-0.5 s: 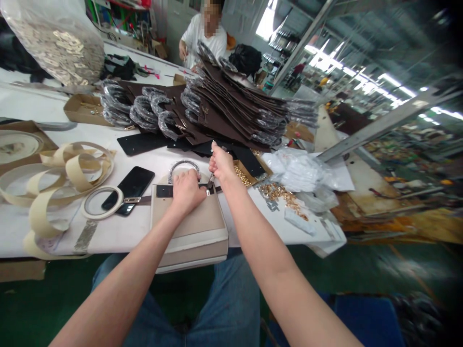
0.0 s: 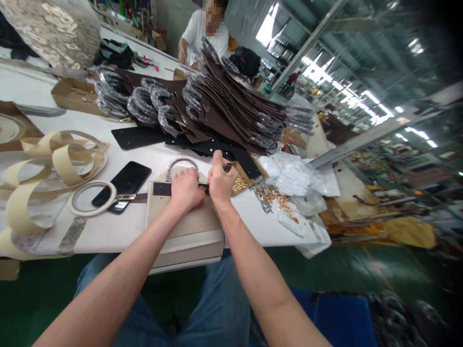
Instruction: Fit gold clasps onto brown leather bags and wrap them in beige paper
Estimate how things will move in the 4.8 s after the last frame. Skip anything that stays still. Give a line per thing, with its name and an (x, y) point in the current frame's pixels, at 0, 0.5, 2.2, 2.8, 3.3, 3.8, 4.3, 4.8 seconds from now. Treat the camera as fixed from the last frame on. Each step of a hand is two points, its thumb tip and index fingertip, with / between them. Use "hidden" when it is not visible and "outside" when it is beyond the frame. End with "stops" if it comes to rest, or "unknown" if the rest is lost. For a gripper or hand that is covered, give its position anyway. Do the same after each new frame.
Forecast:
black-handled flat metal tool: (219, 176) (220, 177) (238, 216) stops
small silver metal backing plate: hidden hidden hidden hidden (271, 205) (272, 192) hidden hidden
left hand: (199, 186)/(197, 177) (198, 185)/(198, 178) (166, 186)/(155, 187) unknown
right hand: (218, 148)/(213, 170) (219, 154)/(213, 174) (230, 209)/(233, 202) (276, 206)/(273, 206) (275, 208)/(273, 207) (274, 198)/(269, 191) (162, 199)/(160, 188) (161, 194)/(159, 190)

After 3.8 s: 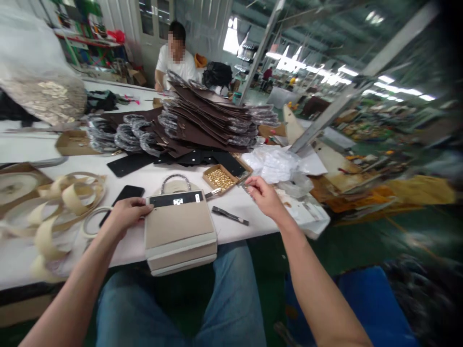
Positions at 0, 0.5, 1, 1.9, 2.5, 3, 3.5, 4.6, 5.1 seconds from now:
small silver metal backing plate: (245, 185) hidden hidden (149, 201) (144, 202) stops
right hand: (248, 190)/(243, 185) (152, 212)/(148, 203) (151, 209)/(148, 205) (153, 200)/(147, 196) (147, 204)/(147, 203) (151, 203)/(146, 204) (150, 210)/(146, 205) (150, 209)/(146, 211) (151, 212)/(144, 212)

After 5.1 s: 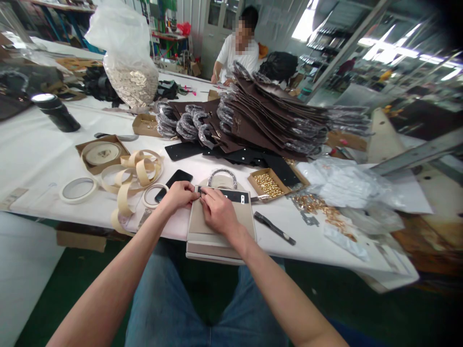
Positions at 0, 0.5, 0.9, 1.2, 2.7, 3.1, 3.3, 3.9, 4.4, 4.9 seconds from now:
black-handled flat metal tool: (274, 227) (274, 227) (274, 227) (274, 227) (216, 185) (214, 184) (213, 186) (216, 188) (206, 187) (212, 185)
right hand: (204, 201)/(197, 198) (202, 197)/(200, 199) (209, 192)/(205, 196) (249, 198)/(244, 196) (198, 163)/(205, 183) (197, 160)/(203, 181) (195, 164)/(203, 184) (203, 163)/(212, 185) (200, 147)/(210, 168) (206, 159)/(214, 181)

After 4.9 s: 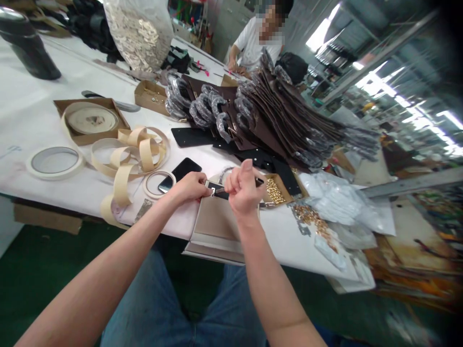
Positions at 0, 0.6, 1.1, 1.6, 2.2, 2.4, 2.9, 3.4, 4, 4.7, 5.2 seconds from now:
black-handled flat metal tool: (237, 187) (227, 189) (222, 177) (223, 182) (226, 181) (260, 193) (279, 227) (282, 232) stops
long curled beige paper strip: (130, 161) (130, 161) (130, 161) (130, 161) (130, 161) (130, 161) (130, 161) (130, 161) (138, 157) (149, 172) (143, 202)
left hand: (212, 194)/(204, 190) (208, 195)/(203, 191) (209, 195)/(203, 195) (207, 195)/(202, 197) (207, 195)/(203, 195) (209, 192)/(204, 190) (211, 191)/(209, 189) (176, 237)/(178, 238) (50, 291)/(55, 264) (85, 312)/(116, 257) outside/(129, 262)
right hand: (251, 158)/(245, 185) (223, 163)/(225, 187) (226, 132)/(232, 155) (217, 157)/(222, 181) (230, 152)/(228, 177) (293, 149)/(281, 178) (274, 223)/(282, 216) (251, 240)/(251, 230) (177, 149)/(181, 133) (166, 179)/(165, 186) outside/(134, 256)

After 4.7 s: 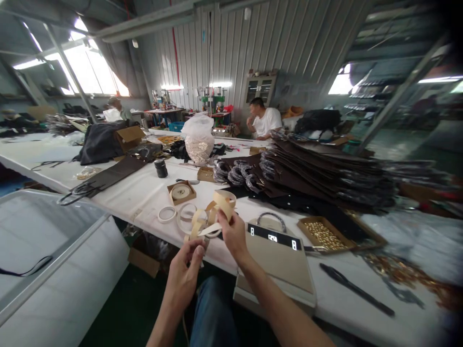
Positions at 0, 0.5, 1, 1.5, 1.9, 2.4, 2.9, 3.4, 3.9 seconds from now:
long curled beige paper strip: (210, 217) (207, 235) (205, 272) (204, 293) (205, 330) outside outside (181, 277) (211, 190)
left hand: (202, 247)/(204, 244) (208, 249)/(209, 245) (181, 316)/(177, 321) outside (209, 341)/outside outside outside (191, 344)/(191, 329) (147, 314)/(145, 313)
right hand: (220, 212)/(220, 217) (220, 274)/(210, 246) (257, 244)/(242, 242) (255, 289)/(235, 298) (313, 314)/(296, 309) (287, 312)/(269, 309) (233, 314)/(228, 315) (184, 225)/(182, 221) (208, 186)/(208, 183)

